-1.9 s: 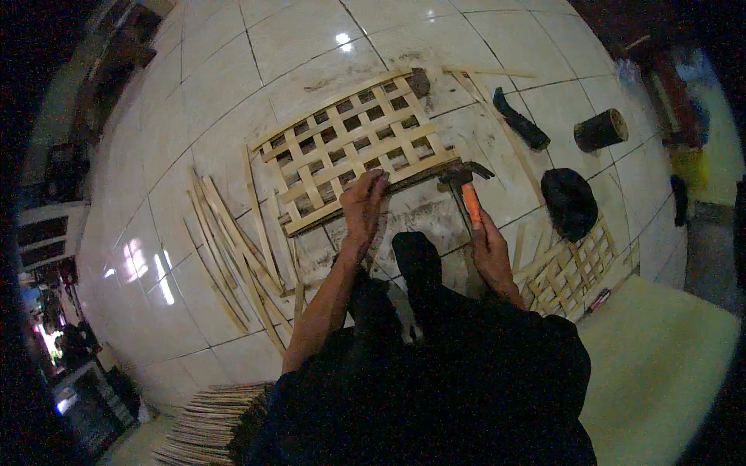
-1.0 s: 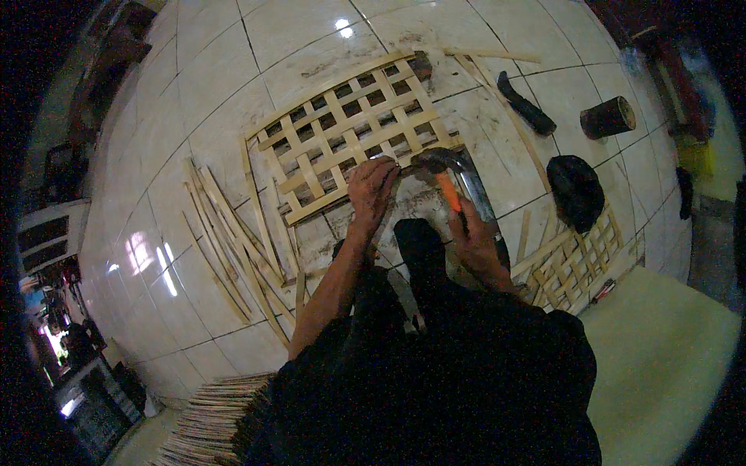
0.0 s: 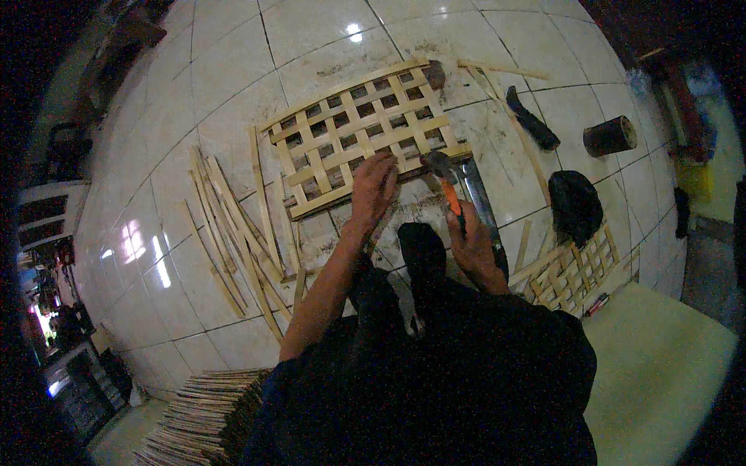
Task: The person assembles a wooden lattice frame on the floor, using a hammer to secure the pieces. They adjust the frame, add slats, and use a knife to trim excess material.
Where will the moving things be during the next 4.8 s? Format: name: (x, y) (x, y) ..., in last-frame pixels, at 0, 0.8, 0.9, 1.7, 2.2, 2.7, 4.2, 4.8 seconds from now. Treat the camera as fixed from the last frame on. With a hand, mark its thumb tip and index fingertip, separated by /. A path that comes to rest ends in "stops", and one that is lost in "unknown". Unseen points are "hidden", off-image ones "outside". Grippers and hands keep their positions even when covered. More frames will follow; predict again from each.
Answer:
orange-handled claw hammer: (450, 192) (437, 189) (442, 186) (492, 195) (510, 209) (510, 209) (511, 202) (509, 195)
left hand: (397, 171)/(393, 159) (387, 153)/(374, 129) (386, 152)/(373, 128) (383, 148)/(369, 127) (335, 202)/(329, 179) (338, 194)/(339, 180) (372, 206)/(371, 199) (352, 184)/(350, 178)
right hand: (449, 218)/(456, 204) (441, 209)/(448, 202) (441, 204)/(448, 195) (492, 211)/(496, 212) (568, 197)/(569, 195) (577, 199)/(583, 195) (504, 212)/(514, 194) (508, 204)/(505, 196)

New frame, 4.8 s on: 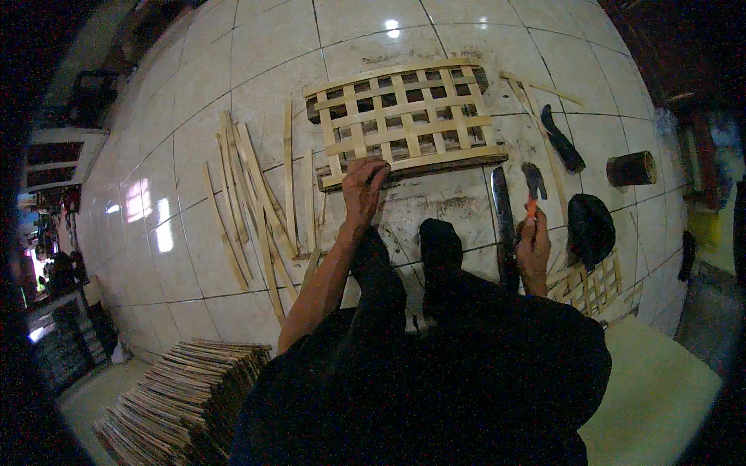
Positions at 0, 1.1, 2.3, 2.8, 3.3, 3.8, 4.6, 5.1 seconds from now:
orange-handled claw hammer: (533, 207) (423, 180) (467, 195) (538, 232) stops
left hand: (384, 171)/(383, 165) (367, 143)/(355, 121) (365, 144)/(354, 122) (413, 170)/(414, 147) (427, 170)/(424, 145) (436, 163)/(439, 140) (441, 165)/(446, 145) (434, 162)/(443, 141)
right hand: (531, 216)/(528, 208) (431, 195)/(433, 196) (468, 208)/(473, 204) (519, 262)/(531, 252) (502, 278)/(514, 271) (498, 268)/(503, 257) (504, 261)/(504, 256) (500, 257)/(503, 253)

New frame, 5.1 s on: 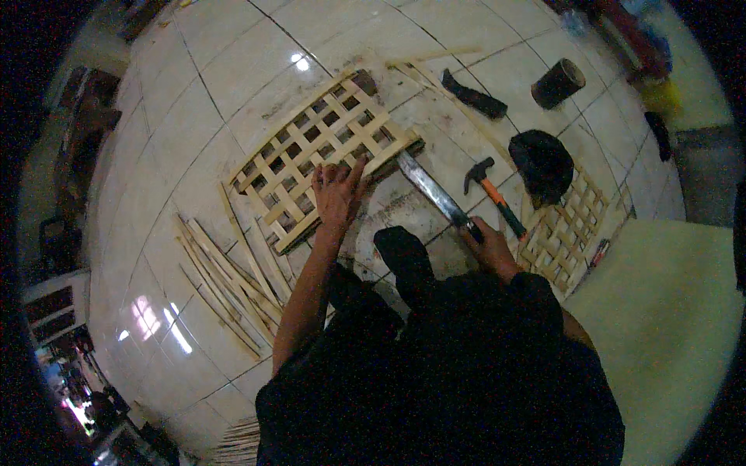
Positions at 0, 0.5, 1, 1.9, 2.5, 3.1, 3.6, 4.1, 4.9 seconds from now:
woven bamboo lattice panel: (321, 156) (319, 153) (322, 146) (280, 113) (239, 116) (344, 168) (336, 174) stops
large black-handled knife: (437, 196) (388, 227) (385, 222) (475, 180) hidden hidden (448, 179) stops
left hand: (362, 180)/(360, 158) (297, 238)/(280, 218) (301, 236)/(294, 218) (213, 174)/(205, 166) (137, 131)/(150, 142) (249, 178)/(247, 180) (316, 141)/(297, 121) (312, 141)/(305, 122) (314, 140)/(304, 119)
right hand: (462, 237)/(466, 231) (428, 251)/(431, 249) (425, 256)/(422, 236) (525, 247)/(533, 234) (435, 111)/(443, 90) (405, 125)/(408, 112) (398, 143)/(402, 123) (500, 141)/(504, 134) (516, 207)/(522, 202)

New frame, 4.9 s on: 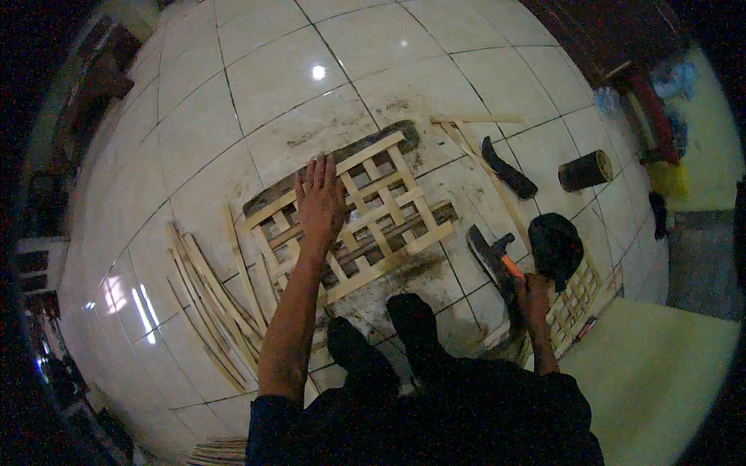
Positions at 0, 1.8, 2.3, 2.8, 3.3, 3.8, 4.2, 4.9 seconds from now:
orange-handled claw hammer: (512, 267) (430, 123) (415, 156) (418, 137) (389, 165) (399, 145) (371, 164) (358, 161)
left hand: (337, 182)/(331, 157) (341, 188)/(330, 162) (340, 182)/(331, 157) (339, 183)/(330, 158) (336, 200)/(313, 175) (338, 202)/(315, 177) unknown
right hand: (519, 280)/(525, 276) (433, 131)/(430, 149) (426, 163)/(433, 162) (421, 161)/(426, 156) (398, 175)/(393, 188) (396, 159)/(394, 171) (374, 181)/(384, 185) (369, 180)/(378, 180)

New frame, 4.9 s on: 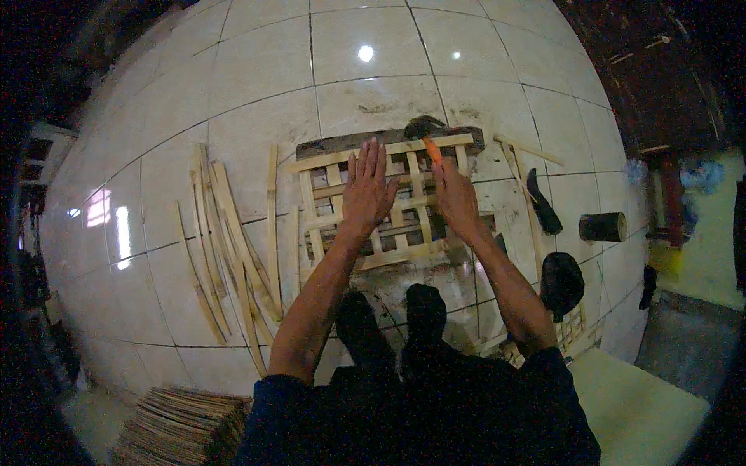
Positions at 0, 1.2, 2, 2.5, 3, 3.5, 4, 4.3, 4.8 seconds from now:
woven bamboo lattice panel: (388, 200) (388, 200) (388, 200) (388, 200) (388, 200) (388, 200) (388, 200) (388, 200) (405, 198)
orange-handled claw hammer: (432, 150) (407, 158) (401, 146) (392, 150) (390, 135) (359, 153) (352, 155) (352, 150) (433, 220)
left hand: (390, 179)/(375, 147) (323, 144)/(312, 131) (320, 145)/(310, 133) (318, 148)/(303, 133) (320, 150)/(309, 133) (316, 152)/(299, 138) (335, 175)/(335, 187) (335, 177)/(335, 188) (341, 151)/(344, 168)
right hand: (437, 171)/(442, 174) (409, 174)/(408, 178) (404, 167)/(411, 171) (394, 162)/(386, 175) (377, 155)/(375, 165) (359, 166)/(363, 167) (357, 167)/(368, 169) (360, 166)/(369, 167) (437, 237)/(443, 229)

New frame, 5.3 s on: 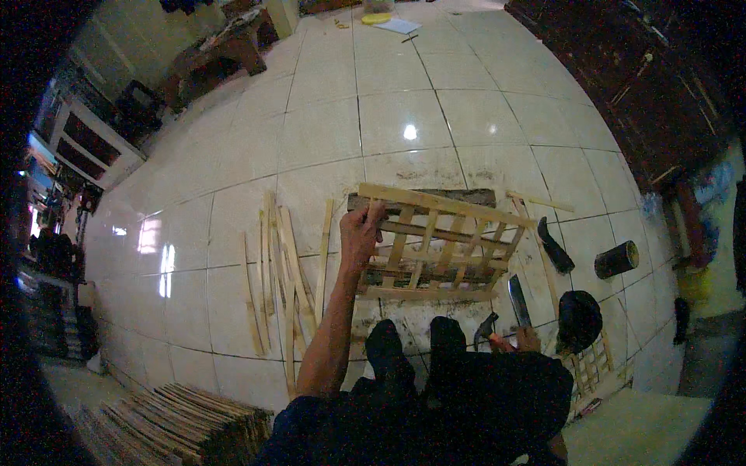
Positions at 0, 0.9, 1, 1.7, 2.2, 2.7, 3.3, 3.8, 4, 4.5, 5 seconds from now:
woven bamboo lattice panel: (438, 242) (469, 307) (475, 303) (425, 227) (355, 215) (341, 219) (349, 212) (411, 230) (420, 226) (432, 229) (425, 231)
large black-handled knife: (520, 305) (520, 305) (520, 305) (520, 305) (520, 305) (520, 305) (520, 305) (520, 305) (520, 305) (517, 313) (536, 308)
left hand: (384, 200)/(390, 219) (406, 223)/(409, 234) (399, 219)/(404, 231) (296, 184)/(282, 170) (344, 235)/(336, 209) (318, 249)/(322, 225) (266, 239)/(264, 225) (324, 182)/(335, 196) (328, 202)/(339, 214) (329, 212)/(338, 219) (347, 210)/(357, 221)
right hand: (504, 341)/(515, 332) (450, 201)/(454, 202) (486, 178)/(483, 186) (512, 233)/(514, 234) (436, 238)/(446, 207) (436, 216)/(437, 226) (454, 212)/(450, 216) (509, 184)/(511, 174) (543, 253)/(546, 245) (512, 355)/(526, 344) (532, 343)/(545, 332)

